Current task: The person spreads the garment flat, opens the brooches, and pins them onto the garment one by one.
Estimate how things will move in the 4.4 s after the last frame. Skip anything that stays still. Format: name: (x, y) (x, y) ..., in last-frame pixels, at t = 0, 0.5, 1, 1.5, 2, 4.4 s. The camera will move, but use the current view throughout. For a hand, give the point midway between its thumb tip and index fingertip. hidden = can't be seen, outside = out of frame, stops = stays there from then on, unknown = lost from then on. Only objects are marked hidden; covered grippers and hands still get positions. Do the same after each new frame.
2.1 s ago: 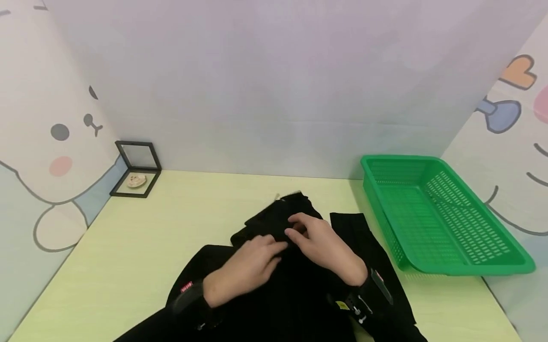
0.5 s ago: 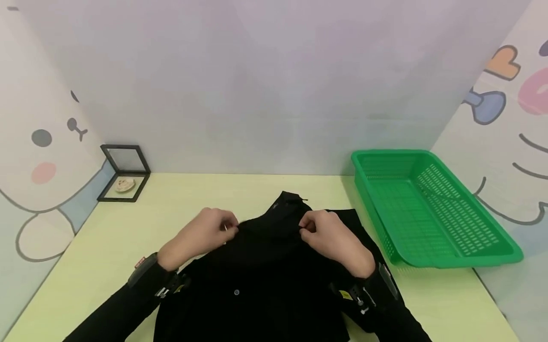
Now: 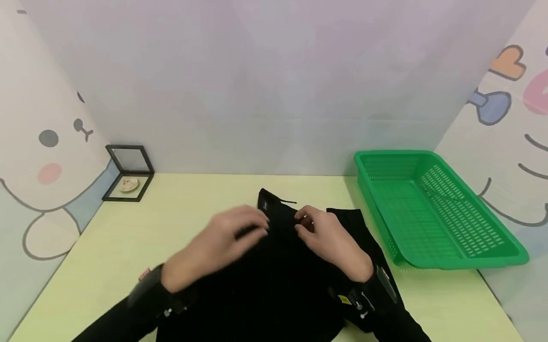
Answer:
black button-up shirt: (267, 280) (278, 273) (269, 287) (273, 281) (263, 272) (249, 259)
left hand: (268, 230) (295, 307) (245, 250) (238, 226) (182, 179) (232, 211)
right hand: (297, 224) (277, 249) (300, 226) (308, 219) (313, 252) unknown

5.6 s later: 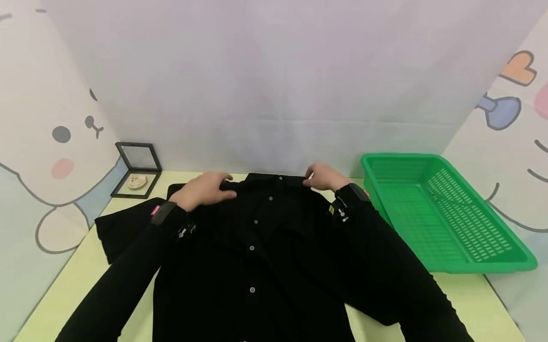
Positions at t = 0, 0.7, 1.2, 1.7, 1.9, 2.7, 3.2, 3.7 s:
left hand: (239, 189) (238, 182) (211, 174) (227, 214) (227, 214) unknown
right hand: (307, 181) (306, 182) (302, 185) (348, 227) (344, 232) (342, 224) (356, 269) (351, 222)

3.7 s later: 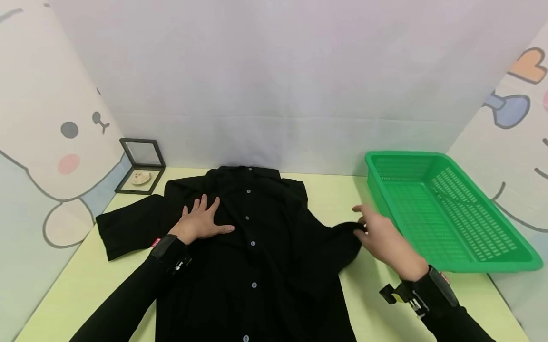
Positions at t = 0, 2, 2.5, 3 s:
left hand: (230, 211) (240, 221) (192, 204) (155, 231)

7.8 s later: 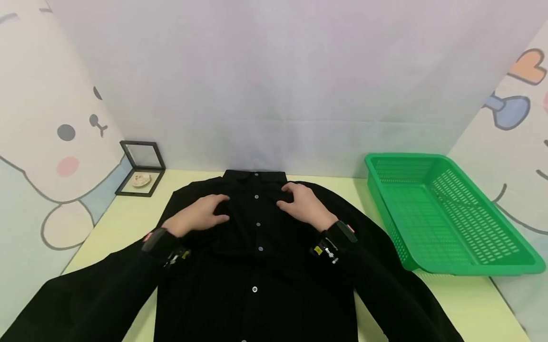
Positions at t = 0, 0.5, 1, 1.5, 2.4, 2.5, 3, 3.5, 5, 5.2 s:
left hand: (233, 207) (243, 180) (244, 196) (212, 183) (209, 169) (217, 171) (227, 177) (225, 185) (240, 161) (244, 163)
right hand: (284, 195) (279, 191) (299, 198) (329, 188) (325, 177) (320, 179) (314, 172) (323, 186) (299, 167) (300, 166)

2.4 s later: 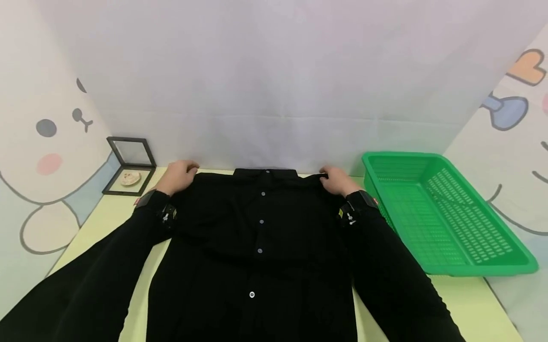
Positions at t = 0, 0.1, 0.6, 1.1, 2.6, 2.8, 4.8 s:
left hand: (202, 168) (210, 169) (221, 176) (219, 184) (235, 159) (239, 161) (184, 275)
right hand: (321, 175) (316, 177) (311, 171) (319, 184) (295, 166) (296, 164) (328, 284)

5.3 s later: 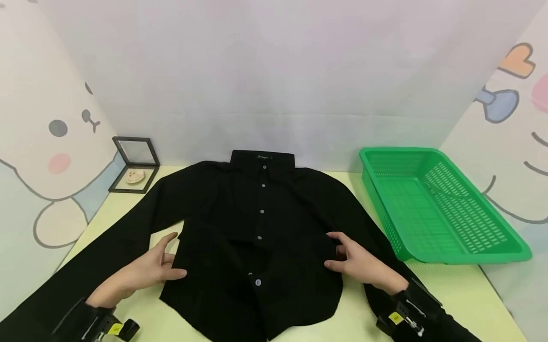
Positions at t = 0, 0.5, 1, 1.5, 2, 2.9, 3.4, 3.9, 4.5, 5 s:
black button-up shirt: (259, 242) (259, 244) (259, 240) (259, 239) (263, 244) (261, 232) (259, 224) stops
left hand: (185, 248) (170, 275) (182, 261) (186, 261) (179, 283) (174, 261) (164, 226) (175, 222) (188, 215) (181, 236)
right hand: (328, 245) (355, 275) (359, 275) (349, 272) (352, 288) (344, 249) (346, 226) (347, 226) (344, 222) (343, 235)

